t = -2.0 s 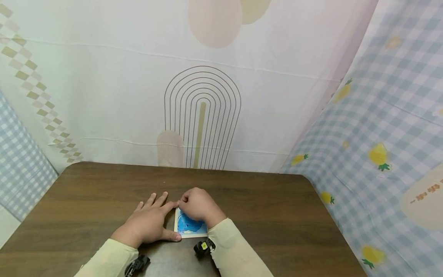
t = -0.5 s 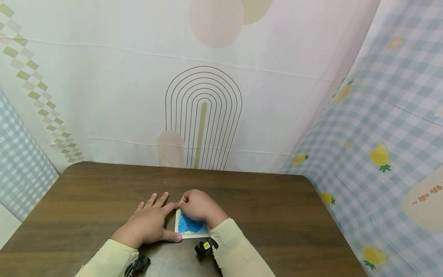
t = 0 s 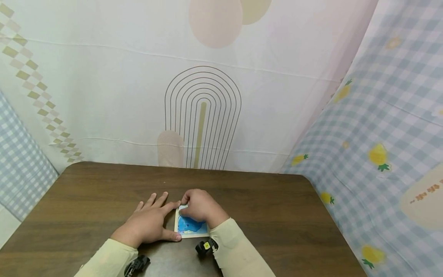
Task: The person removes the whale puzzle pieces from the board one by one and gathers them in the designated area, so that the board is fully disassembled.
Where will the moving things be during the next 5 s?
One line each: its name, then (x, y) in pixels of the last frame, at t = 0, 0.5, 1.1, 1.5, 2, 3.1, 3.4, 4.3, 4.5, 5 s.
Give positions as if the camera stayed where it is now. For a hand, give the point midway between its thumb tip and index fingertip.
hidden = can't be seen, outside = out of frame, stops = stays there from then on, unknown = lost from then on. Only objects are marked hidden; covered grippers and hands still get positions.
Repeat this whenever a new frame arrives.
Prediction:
light blue corner puzzle piece: (183, 208) (183, 207) (183, 208) (198, 197) (226, 189) (231, 192) stops
right hand: (184, 210) (183, 210) (184, 208) (200, 195) (229, 185) (233, 189) (234, 188) (204, 199) (199, 203) (193, 208)

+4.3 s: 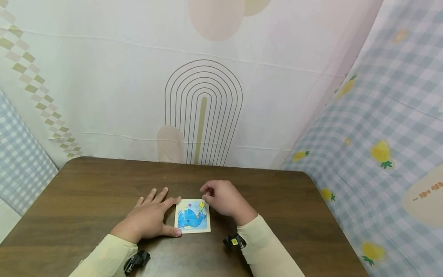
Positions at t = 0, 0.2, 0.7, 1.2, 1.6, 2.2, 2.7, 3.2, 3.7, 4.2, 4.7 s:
blue puzzle piece with purple spot: (192, 205) (192, 205) (192, 205) (192, 205) (190, 204) (190, 204) (191, 208) (199, 204) (212, 194) (230, 182) (243, 187)
right hand: (205, 195) (199, 200) (193, 204) (191, 206) (189, 206) (189, 206) (191, 206) (199, 202) (214, 191) (234, 180) (247, 183)

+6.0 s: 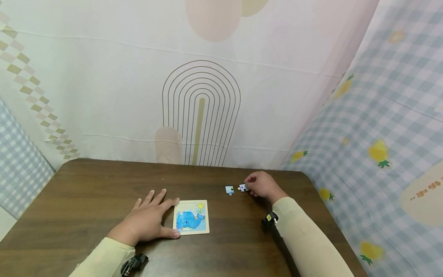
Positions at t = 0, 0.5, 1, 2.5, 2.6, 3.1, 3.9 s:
right hand: (247, 185) (246, 182) (217, 188) (199, 211) stops

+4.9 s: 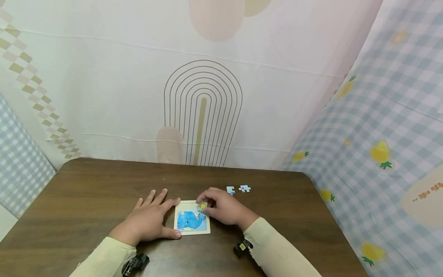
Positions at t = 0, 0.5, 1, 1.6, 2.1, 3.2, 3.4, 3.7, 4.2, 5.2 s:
puzzle piece with yellow sun: (204, 205) (212, 196) (250, 178) (260, 185) stops
right hand: (201, 206) (215, 193) (253, 174) (264, 180) (262, 182) (261, 183) (261, 183) (261, 183) (254, 173) (193, 205)

